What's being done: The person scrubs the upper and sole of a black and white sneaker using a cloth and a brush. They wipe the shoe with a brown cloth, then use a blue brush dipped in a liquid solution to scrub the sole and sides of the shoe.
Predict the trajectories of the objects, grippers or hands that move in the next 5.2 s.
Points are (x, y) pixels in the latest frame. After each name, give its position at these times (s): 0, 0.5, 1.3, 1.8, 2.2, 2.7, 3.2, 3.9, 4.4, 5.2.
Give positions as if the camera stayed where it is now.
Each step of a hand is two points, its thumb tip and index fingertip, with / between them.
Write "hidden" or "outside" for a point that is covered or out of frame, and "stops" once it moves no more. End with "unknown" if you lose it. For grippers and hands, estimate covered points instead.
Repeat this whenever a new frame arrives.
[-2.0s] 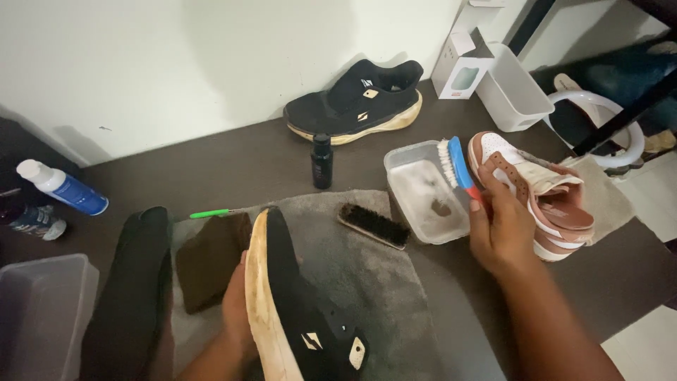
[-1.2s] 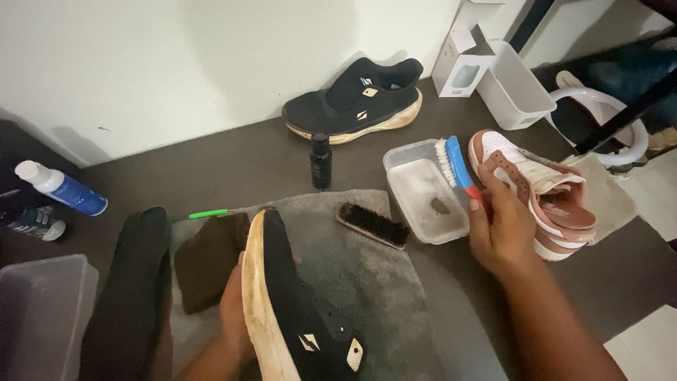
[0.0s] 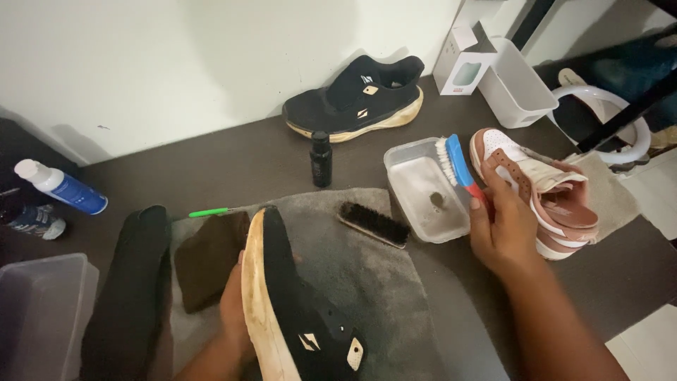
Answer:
blue and red scrub brush: (463, 175) (461, 173) (459, 174) (455, 175) (457, 175) (454, 176) (452, 176) (457, 178) (453, 177) (449, 178)
right hand: (479, 198)/(484, 165) (474, 200)/(472, 171) (472, 200)/(471, 171) (468, 199)/(464, 176) (471, 199)/(472, 167) (466, 199)/(466, 179) (464, 198)/(461, 178) (470, 197)/(482, 163) (467, 198)/(469, 174) (464, 201)/(462, 182)

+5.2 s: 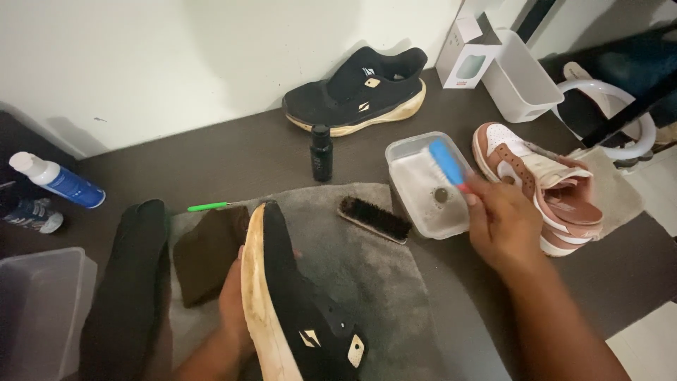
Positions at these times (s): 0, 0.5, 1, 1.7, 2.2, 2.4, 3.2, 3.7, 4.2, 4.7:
black sneaker with cream sole: (291, 310) (290, 310) (291, 309) (293, 310) (292, 310) (293, 310) (293, 311) (303, 314) (308, 314) (298, 319)
blue and red scrub brush: (454, 174) (460, 173) (451, 179) (479, 180) (475, 184) (485, 180) (471, 185) (468, 191) (400, 257) (289, 378)
left hand: (250, 268)/(266, 261) (250, 266)/(267, 260) (248, 265)/(268, 259) (244, 260)/(268, 255) (242, 255)/(278, 253) (242, 254)/(282, 250) (247, 253)/(279, 254) (248, 250)/(287, 248) (256, 244)/(280, 245) (251, 247)/(278, 247)
right hand: (468, 197)/(467, 178) (475, 195)/(481, 176) (474, 202)/(470, 182) (497, 205)/(536, 165) (485, 209)/(520, 177) (492, 207)/(532, 176) (489, 208)/(504, 176) (480, 221)/(490, 186) (432, 255)/(412, 249) (271, 342)/(307, 324)

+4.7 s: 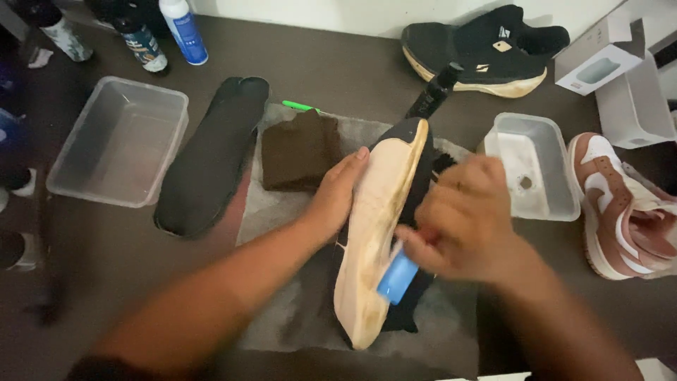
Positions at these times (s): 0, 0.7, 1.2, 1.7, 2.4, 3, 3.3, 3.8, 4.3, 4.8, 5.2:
blue and red scrub brush: (403, 269) (408, 218) (388, 285) (418, 213) (413, 226) (414, 215) (406, 229) (380, 265) (402, 235) (369, 269) (379, 266)
left hand: (365, 153)/(381, 165) (368, 152)/(381, 166) (374, 152)/(378, 173) (372, 153)/(382, 172) (374, 152)/(383, 168) (378, 157)/(384, 173) (378, 156)/(378, 180) (376, 155)/(375, 180) (376, 157)/(373, 183) (371, 157)/(367, 180) (376, 156)/(379, 178)
right hand: (400, 233)/(429, 232) (409, 174)/(429, 180) (367, 246)/(397, 244) (424, 161)/(447, 174) (412, 174)/(436, 190) (408, 163)/(446, 186) (398, 186)/(431, 200) (403, 212)/(413, 248) (417, 175)/(450, 215) (399, 208)/(416, 252) (375, 216)/(404, 237)

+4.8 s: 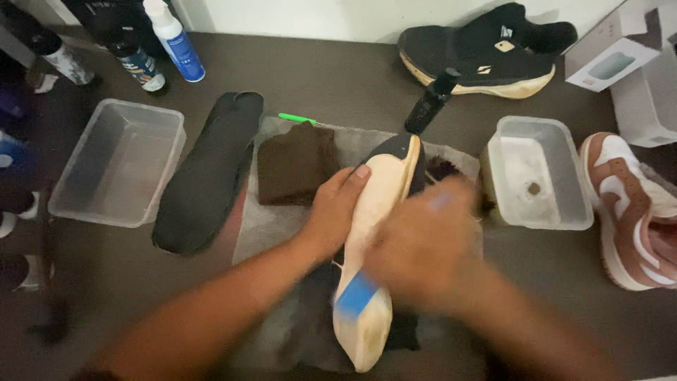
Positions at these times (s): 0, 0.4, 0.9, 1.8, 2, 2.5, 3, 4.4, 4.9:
blue and red scrub brush: (362, 289) (366, 289) (412, 224) (373, 268) (372, 271) (394, 252) (382, 260) (388, 319) (403, 310)
left hand: (365, 170)/(363, 194) (369, 170)/(375, 192) (370, 170)/(372, 193) (367, 171)/(374, 189) (367, 170)/(373, 188) (368, 171)/(376, 184) (369, 170)/(374, 187) (367, 171)/(365, 198) (369, 172)/(360, 200)
right hand: (392, 224)/(409, 270) (362, 237)/(392, 258) (428, 180)/(450, 215) (387, 227)/(394, 241) (392, 219)/(443, 194) (422, 199)/(434, 232) (395, 212)/(423, 227) (384, 256)/(421, 271) (399, 276)/(422, 280)

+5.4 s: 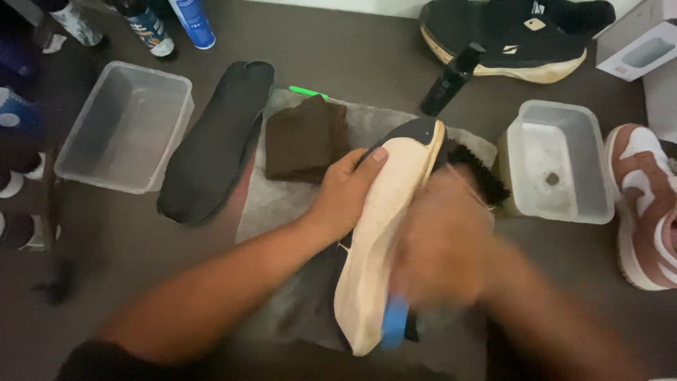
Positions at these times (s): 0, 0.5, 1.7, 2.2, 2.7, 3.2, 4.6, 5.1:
blue and red scrub brush: (397, 312) (396, 302) (391, 254) (382, 257) (399, 246) (379, 280) (362, 276) (415, 235)
left hand: (382, 151)/(371, 179) (382, 150)/(390, 169) (384, 151)/(388, 171) (384, 151)/(386, 171) (385, 151)/(388, 168) (387, 151)/(390, 171) (382, 150)/(373, 173) (385, 149)/(389, 165)
right hand: (391, 259)/(421, 260) (402, 264)/(422, 275) (415, 222)/(418, 232) (383, 223)/(402, 238) (402, 192)/(435, 224) (378, 231)/(404, 251) (364, 239)/(378, 243) (423, 195)/(445, 220)

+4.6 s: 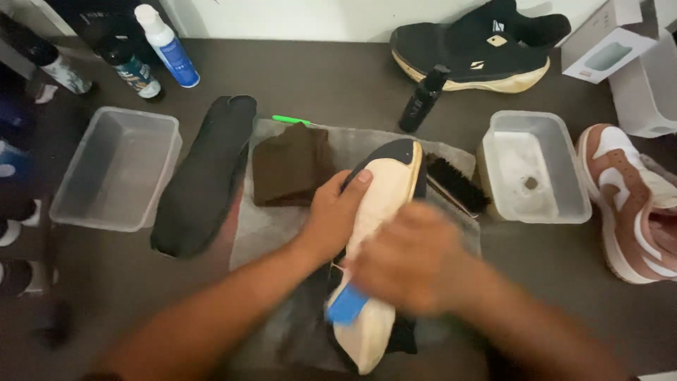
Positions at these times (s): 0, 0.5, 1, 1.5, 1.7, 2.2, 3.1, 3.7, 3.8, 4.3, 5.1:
blue and red scrub brush: (352, 300) (397, 256) (365, 305) (410, 241) (370, 302) (406, 248) (367, 298) (349, 319) (374, 276) (381, 262) (358, 317)
left hand: (366, 175)/(360, 197) (368, 174)/(376, 188) (368, 174)/(371, 193) (367, 176)/(374, 191) (367, 177)/(370, 195) (368, 177)/(373, 196) (368, 175)/(377, 191) (367, 176)/(375, 193) (368, 175)/(376, 192) (371, 177)/(376, 192) (372, 178)/(361, 203)
right hand: (351, 264)/(366, 266) (401, 218)/(424, 240) (363, 254)/(391, 268) (411, 205)/(439, 229) (373, 262)/(390, 268) (412, 213)/(435, 241) (368, 253)/(388, 263) (361, 273)/(366, 275) (372, 239)/(394, 253) (375, 217)/(399, 237) (351, 260)/(384, 280)

